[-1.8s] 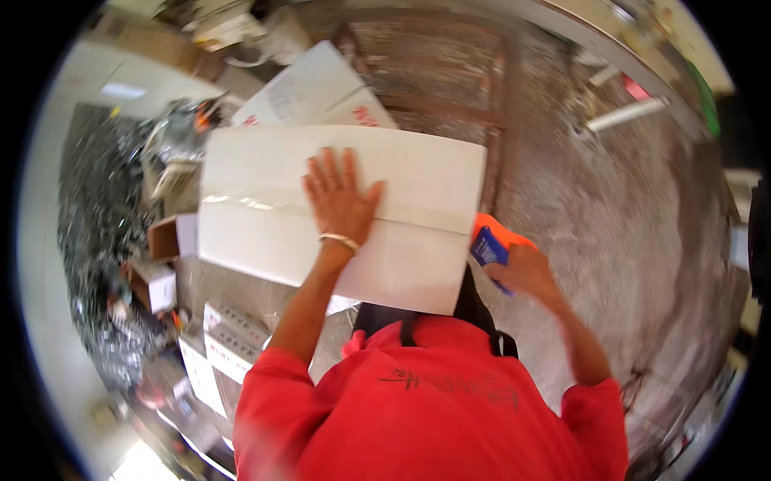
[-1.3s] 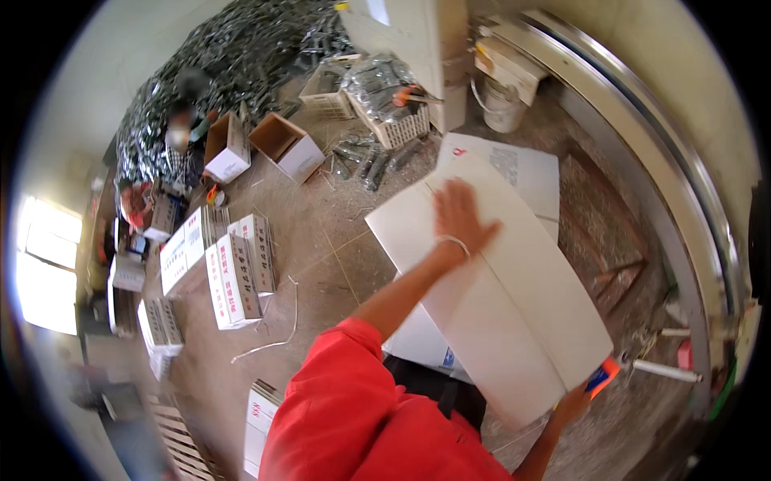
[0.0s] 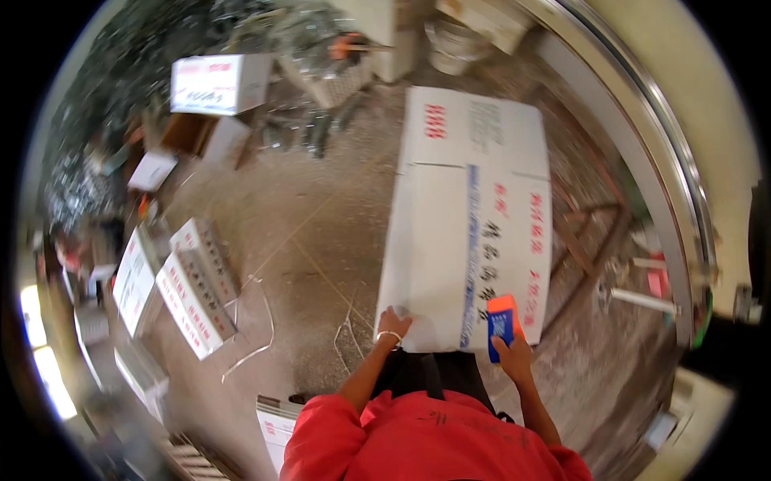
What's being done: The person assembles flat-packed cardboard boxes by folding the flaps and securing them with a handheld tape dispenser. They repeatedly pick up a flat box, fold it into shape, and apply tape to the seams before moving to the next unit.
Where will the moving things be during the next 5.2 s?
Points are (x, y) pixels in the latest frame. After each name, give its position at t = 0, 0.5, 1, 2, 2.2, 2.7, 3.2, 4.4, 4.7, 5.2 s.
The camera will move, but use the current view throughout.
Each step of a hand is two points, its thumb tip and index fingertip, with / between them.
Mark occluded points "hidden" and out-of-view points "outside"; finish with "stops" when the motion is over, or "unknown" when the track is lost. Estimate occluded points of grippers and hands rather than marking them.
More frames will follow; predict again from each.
orange and blue tape dispenser: (502, 325) (527, 319) (517, 306) (607, 328) (599, 356) (605, 409) (627, 334) (661, 373) (604, 361) (537, 331)
white printed cardboard box: (467, 222) (455, 225) (452, 232) (538, 232) (539, 250) (491, 264) (500, 251) (474, 262) (445, 266) (447, 276)
left hand: (411, 320)/(392, 308) (414, 321)/(389, 314) (416, 337)/(403, 339) (560, 412)/(568, 395) (561, 304)/(598, 285) (562, 359)/(591, 355) (510, 322)/(553, 297) (345, 250)/(340, 229) (386, 256)/(391, 219) (391, 421)/(377, 349)
right hand: (495, 340)/(507, 341) (510, 331)/(524, 331) (499, 319)/(517, 315) (576, 365)/(602, 348) (568, 388)/(597, 371) (573, 444)/(603, 415) (607, 372)/(631, 343) (643, 374)/(647, 376) (577, 373)/(592, 365) (518, 355)/(543, 344)

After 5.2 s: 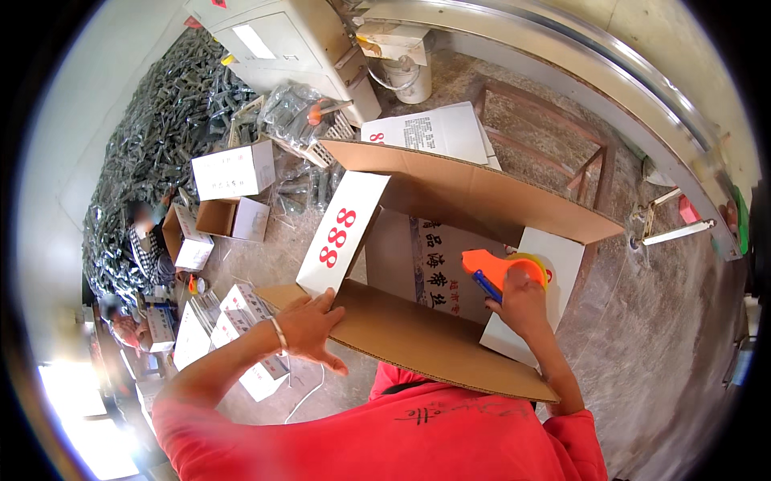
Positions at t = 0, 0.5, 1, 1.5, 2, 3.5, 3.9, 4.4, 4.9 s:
orange and blue tape dispenser: (500, 273) (526, 292) (481, 322) (510, 304) (485, 273) (376, 238) (565, 305) (584, 315) (579, 311)
white printed cardboard box: (440, 267) (443, 244) (430, 242) (412, 256) (412, 256) (428, 262) (452, 269) (472, 267) (458, 264)
left hand: (346, 359)/(337, 306) (422, 259)/(404, 235) (409, 146)/(393, 139) (391, 231)/(385, 208) (414, 228)/(419, 226) (351, 209)/(324, 204) (350, 212)/(323, 195) (505, 258)/(492, 221) (508, 259)/(492, 221)
right hand: (491, 303)/(510, 284) (521, 335)/(525, 304) (476, 357)/(499, 336) (505, 346)/(512, 322) (491, 299)/(491, 289) (383, 256)/(396, 249) (575, 326)/(576, 315) (603, 340)/(603, 327) (561, 321)/(570, 315)

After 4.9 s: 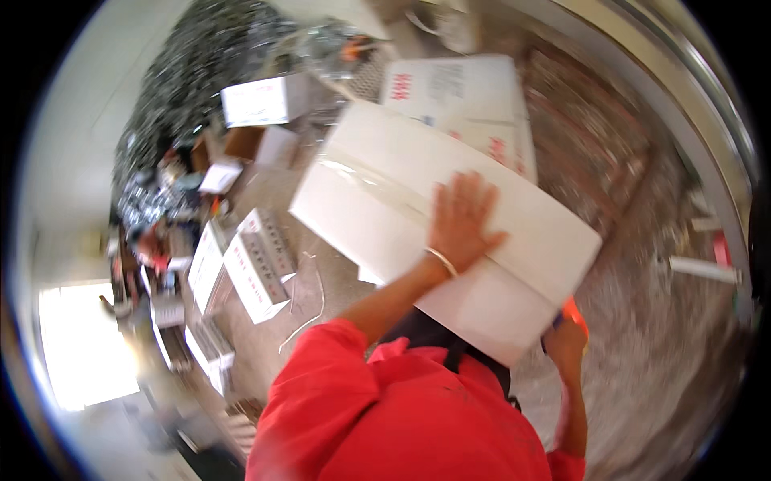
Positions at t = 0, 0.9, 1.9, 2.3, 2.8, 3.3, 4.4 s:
orange and blue tape dispenser: (570, 317) (378, 125) (533, 256) (502, 248) (468, 148) (509, 267) (453, 60)
white printed cardboard box: (443, 228) (226, 92) (265, 48) stops
white printed cardboard box: (458, 102) (458, 102) (459, 188) (453, 179) (522, 112) (523, 190) (470, 185)
left hand: (498, 237)/(487, 189) (170, 77)/(157, 86) (390, 283)/(373, 274) (371, 289)/(365, 287) (412, 291)/(411, 286) (396, 176)/(393, 123) (398, 304)/(407, 272)
right hand: (546, 322)/(559, 319) (351, 89)/(363, 93) (512, 268)/(529, 275) (484, 260)/(498, 263) (439, 162)/(479, 167) (486, 311)/(529, 273) (444, 100)/(475, 73)

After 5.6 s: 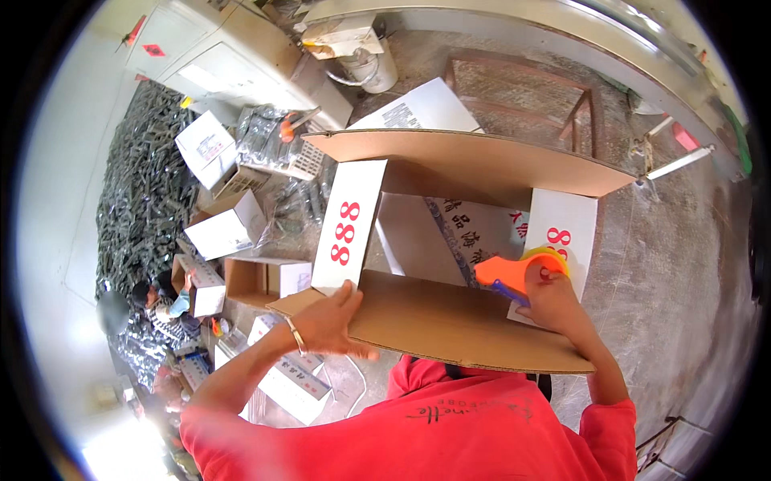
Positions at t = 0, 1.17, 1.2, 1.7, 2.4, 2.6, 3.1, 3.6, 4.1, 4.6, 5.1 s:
orange and blue tape dispenser: (520, 275) (516, 303) (514, 304) (498, 250) (462, 240) (388, 226) (380, 226) (414, 236) (593, 277) (630, 307) (619, 229)
white printed cardboard box: (455, 247) (431, 237) (431, 239) (427, 242) (422, 241) (403, 242) (413, 241) (444, 246) (470, 250) (459, 245) (449, 241)
left hand: (372, 355)/(356, 294) (398, 206)/(384, 185) (398, 221)/(383, 193) (396, 211)/(379, 188) (397, 208)/(402, 216) (305, 202)/(310, 208) (340, 225)/(315, 210) (338, 196)/(308, 197) (505, 222)/(488, 191) unknown
right hand: (522, 313)/(533, 272) (512, 344)/(526, 321) (513, 343)/(526, 322) (510, 279)/(509, 265) (478, 269)/(477, 250) (399, 243)/(405, 227) (386, 238)/(392, 224) (427, 255)/(435, 239) (606, 296)/(603, 284) (635, 325)/(637, 319) (603, 238)/(607, 248)

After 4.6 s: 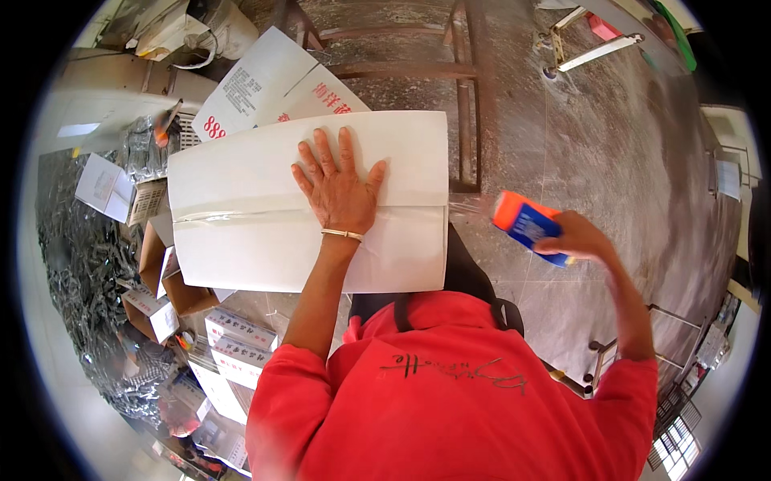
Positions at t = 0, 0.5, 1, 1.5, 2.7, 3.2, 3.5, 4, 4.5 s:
orange and blue tape dispenser: (531, 227) (488, 136) (303, 216) (184, 287) (424, 137) (351, 153) (251, 136) (330, 227) (375, 142)
white printed cardboard box: (292, 208) (287, 205) (217, 232) (151, 299) stops
white printed cardboard box: (275, 87) (275, 87) (275, 87) (275, 87) (327, 143) (321, 124) (308, 56) (349, 149) (318, 133)
right hand: (541, 251)/(547, 239) (463, 152)/(481, 160) (406, 195)/(406, 184) (196, 309)/(204, 285) (419, 155)/(437, 149) (347, 165)/(362, 153) (247, 172)/(272, 147) (344, 290)/(361, 249) (370, 204)/(399, 146)

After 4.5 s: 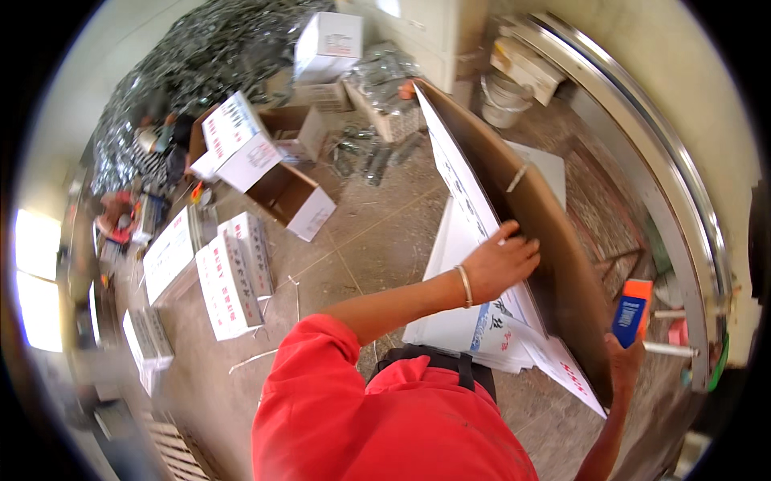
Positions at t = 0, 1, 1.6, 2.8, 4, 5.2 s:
orange and blue tape dispenser: (631, 313) (660, 363) (568, 329) (573, 357) (522, 265) (596, 372)
white printed cardboard box: (524, 247) (516, 266) (530, 288) (508, 284) (505, 289) (521, 303)
left hand: (513, 273)/(537, 258) (414, 196)/(423, 168) (449, 348)/(442, 295) (505, 248)/(511, 232) (448, 192)/(446, 202) (451, 200)/(431, 172)
right hand: (608, 334)/(628, 321) (645, 363)/(648, 372) (552, 356)/(576, 340) (566, 381)/(570, 368) (534, 284)/(529, 279) (602, 390)/(597, 384)

